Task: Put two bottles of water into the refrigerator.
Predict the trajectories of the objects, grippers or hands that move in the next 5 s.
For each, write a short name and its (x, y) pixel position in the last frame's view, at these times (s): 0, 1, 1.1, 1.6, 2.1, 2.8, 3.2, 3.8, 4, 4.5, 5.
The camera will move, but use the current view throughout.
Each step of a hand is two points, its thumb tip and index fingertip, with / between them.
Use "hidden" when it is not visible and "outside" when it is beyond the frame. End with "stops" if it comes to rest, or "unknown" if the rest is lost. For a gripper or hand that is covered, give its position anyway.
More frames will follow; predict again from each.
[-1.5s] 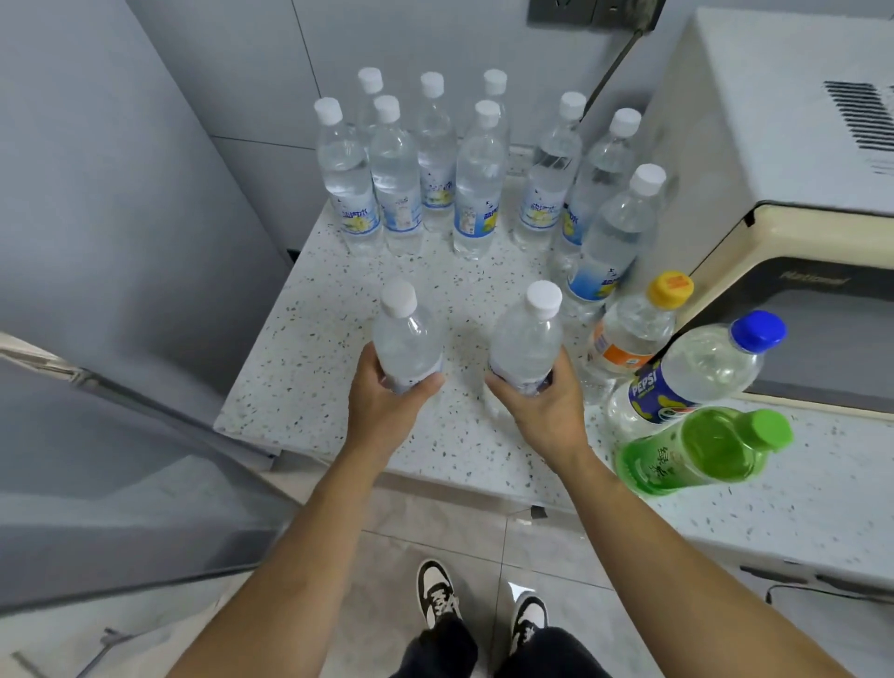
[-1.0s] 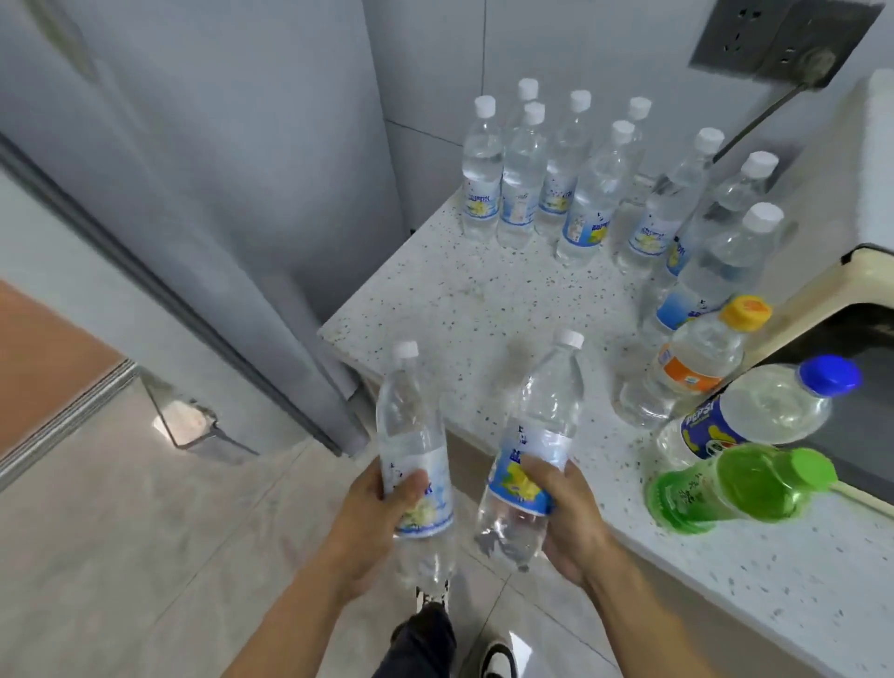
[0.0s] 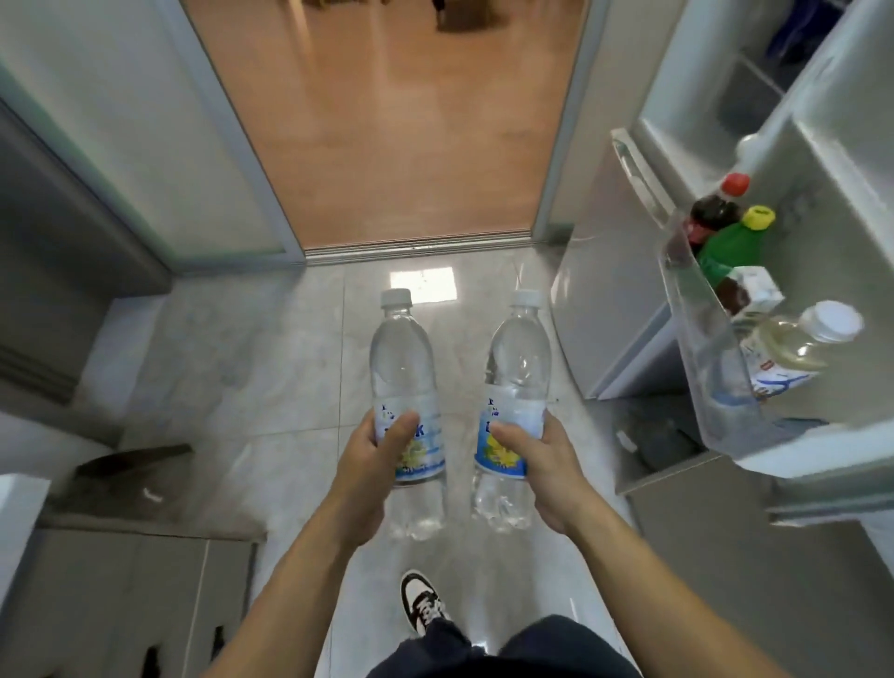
clear water bottle with white cap: (407, 417) (437, 131) (450, 121) (511, 56) outside outside outside outside outside stops
clear water bottle with white cap: (513, 412) (504, 138) (515, 128) (551, 56) outside outside outside outside outside outside outside
left hand: (420, 418)/(420, 410) (446, 143)/(441, 151) (458, 138)/(455, 144) (514, 85)/(521, 91) (646, 14)/(655, 28) outside outside outside outside outside outside
right hand: (490, 428)/(486, 406) (490, 173)/(490, 170) (500, 164)/(502, 166) (541, 97)/(553, 113) (664, 45)/(685, 65) outside outside outside outside outside outside

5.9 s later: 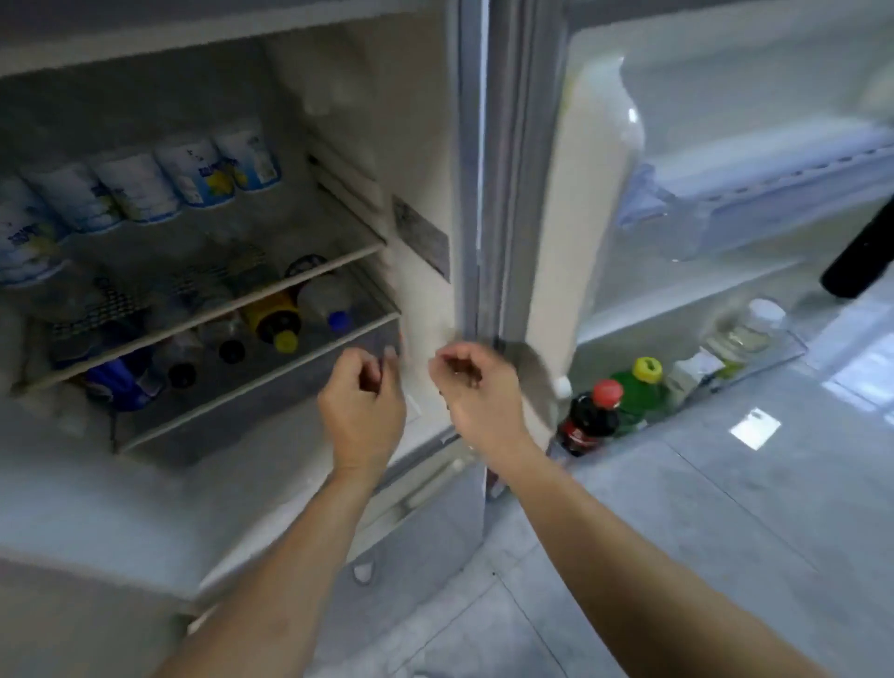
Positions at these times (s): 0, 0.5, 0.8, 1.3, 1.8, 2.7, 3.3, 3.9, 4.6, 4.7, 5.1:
clear water bottle with white cap: hidden hidden hidden hidden hidden (544, 191) (544, 191) (544, 191) (548, 198) (555, 199) (607, 210)
clear water bottle with white cap: hidden hidden hidden hidden hidden (577, 175) (577, 175) (577, 175) (579, 181) (584, 181) (635, 193)
left hand: (385, 354)/(376, 383) outside outside (730, 637)/(719, 626) (844, 584)/(828, 579) (796, 417)/(794, 422) (772, 327)/(765, 329) (658, 158)/(640, 161) (573, 146)/(559, 137) (582, 147)/(572, 144) (642, 159)/(632, 151)
right hand: (432, 364)/(435, 364) outside outside outside outside outside (855, 307)/(853, 308) (696, 121)/(680, 119) (596, 135)/(587, 129) (601, 138)/(598, 133) (655, 147)/(657, 139)

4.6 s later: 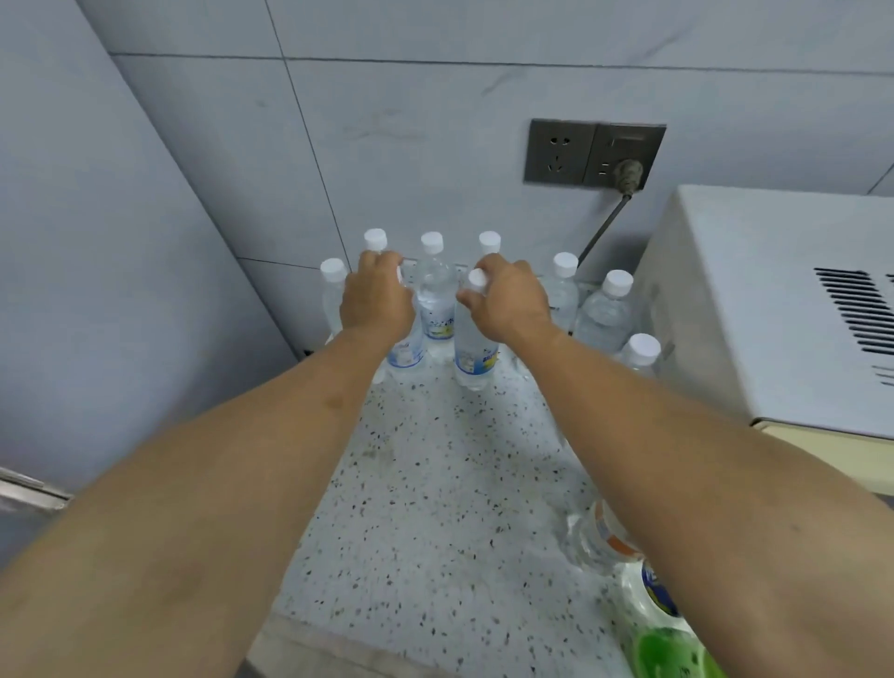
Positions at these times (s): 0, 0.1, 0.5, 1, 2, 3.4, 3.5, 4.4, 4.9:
clear water bottle with white cap: (404, 330) (405, 338) (406, 409) (409, 499) (382, 634) hidden hidden outside outside
clear water bottle with white cap: (475, 335) (474, 340) (486, 419) (496, 510) (516, 597) outside outside outside outside
left hand: (403, 287)/(398, 261) (409, 295)/(402, 282) (403, 381)/(403, 356) (435, 493)/(400, 459) (405, 664)/(384, 630) unknown
right hand: (461, 290)/(480, 273) (457, 299)/(480, 289) (469, 378)/(493, 367) (479, 475)/(507, 455) (492, 632)/(502, 599) outside outside outside outside

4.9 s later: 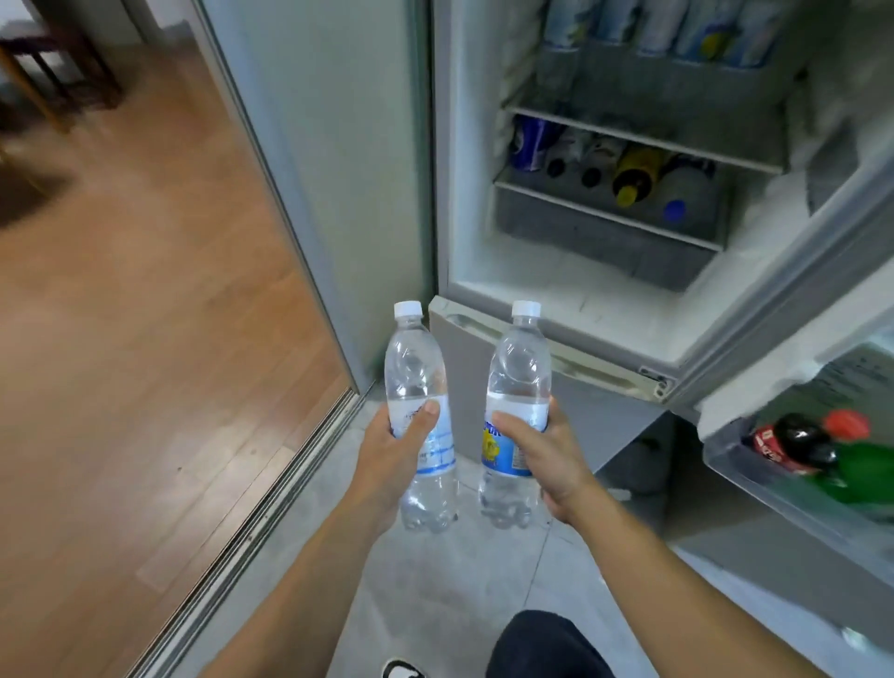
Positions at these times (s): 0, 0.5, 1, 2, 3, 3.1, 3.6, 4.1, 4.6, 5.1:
clear water bottle with white cap: (420, 417) (493, 271) (563, 54) (566, 19) (555, 23) (553, 23) (551, 12) hidden hidden hidden
clear water bottle with white cap: (515, 415) (575, 296) (669, 39) (626, 24) (609, 33) (608, 30) (607, 1) hidden hidden hidden
left hand: (433, 405)/(434, 406) (507, 277)/(498, 275) (581, 70)/(565, 65) (574, 58)/(544, 32) (551, 83)/(553, 80) (549, 86)/(555, 84) (579, 102)/(582, 105) (671, 318)/(663, 331) (543, 545)/(532, 548) (529, 549)/(520, 543)
right hand: (489, 419)/(504, 397) (547, 304)/(567, 295) (638, 41)/(672, 40) (602, 46)/(647, 34) (601, 74)/(621, 49) (598, 75)/(622, 49) (639, 94)/(635, 90) (709, 395)/(709, 392) outside outside

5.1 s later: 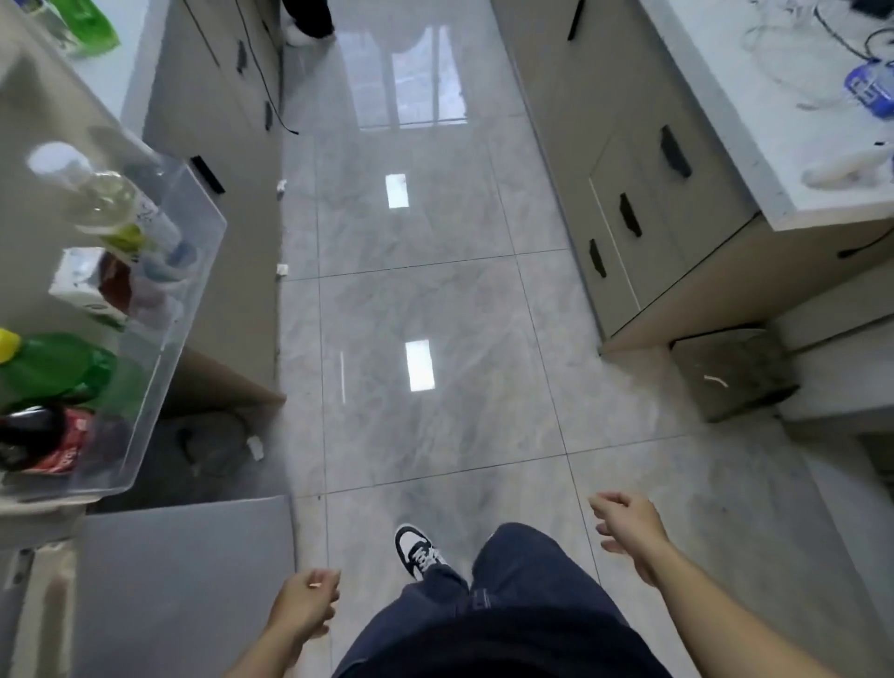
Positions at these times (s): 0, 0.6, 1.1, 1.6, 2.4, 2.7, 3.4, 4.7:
left hand: (336, 577)/(336, 591) (366, 369)/(370, 379) (365, 348)/(370, 352) (317, 223)/(326, 227) (324, 198)/(333, 198) (302, 189)/(309, 188) outside outside
right hand: (592, 502)/(595, 503) (607, 420)/(606, 427) (527, 218)/(531, 219) (458, 132)/(463, 137) (333, 79)/(341, 84) (263, 88)/(265, 90) outside outside

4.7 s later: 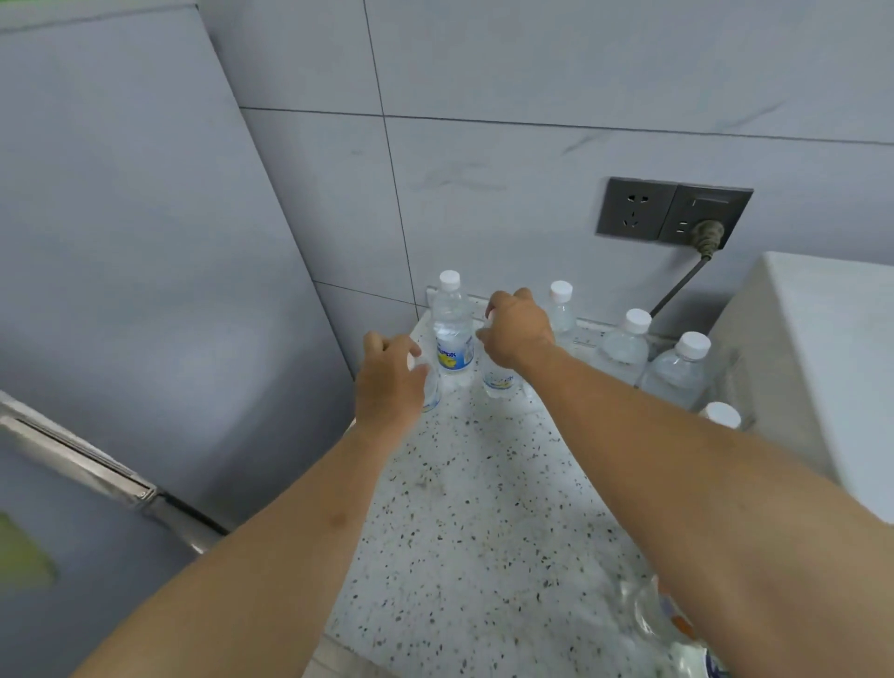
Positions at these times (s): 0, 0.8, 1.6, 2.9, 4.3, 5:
clear water bottle with white cap: (425, 380) (439, 555) (424, 546) outside outside outside
clear water bottle with white cap: (500, 363) (507, 544) (514, 535) outside outside outside
left hand: (421, 361)/(415, 355) (434, 536)/(426, 501) (461, 614)/(423, 558) outside outside outside
right hand: (485, 330)/(494, 311) (501, 516)/(492, 494) (477, 602)/(511, 547) outside outside outside

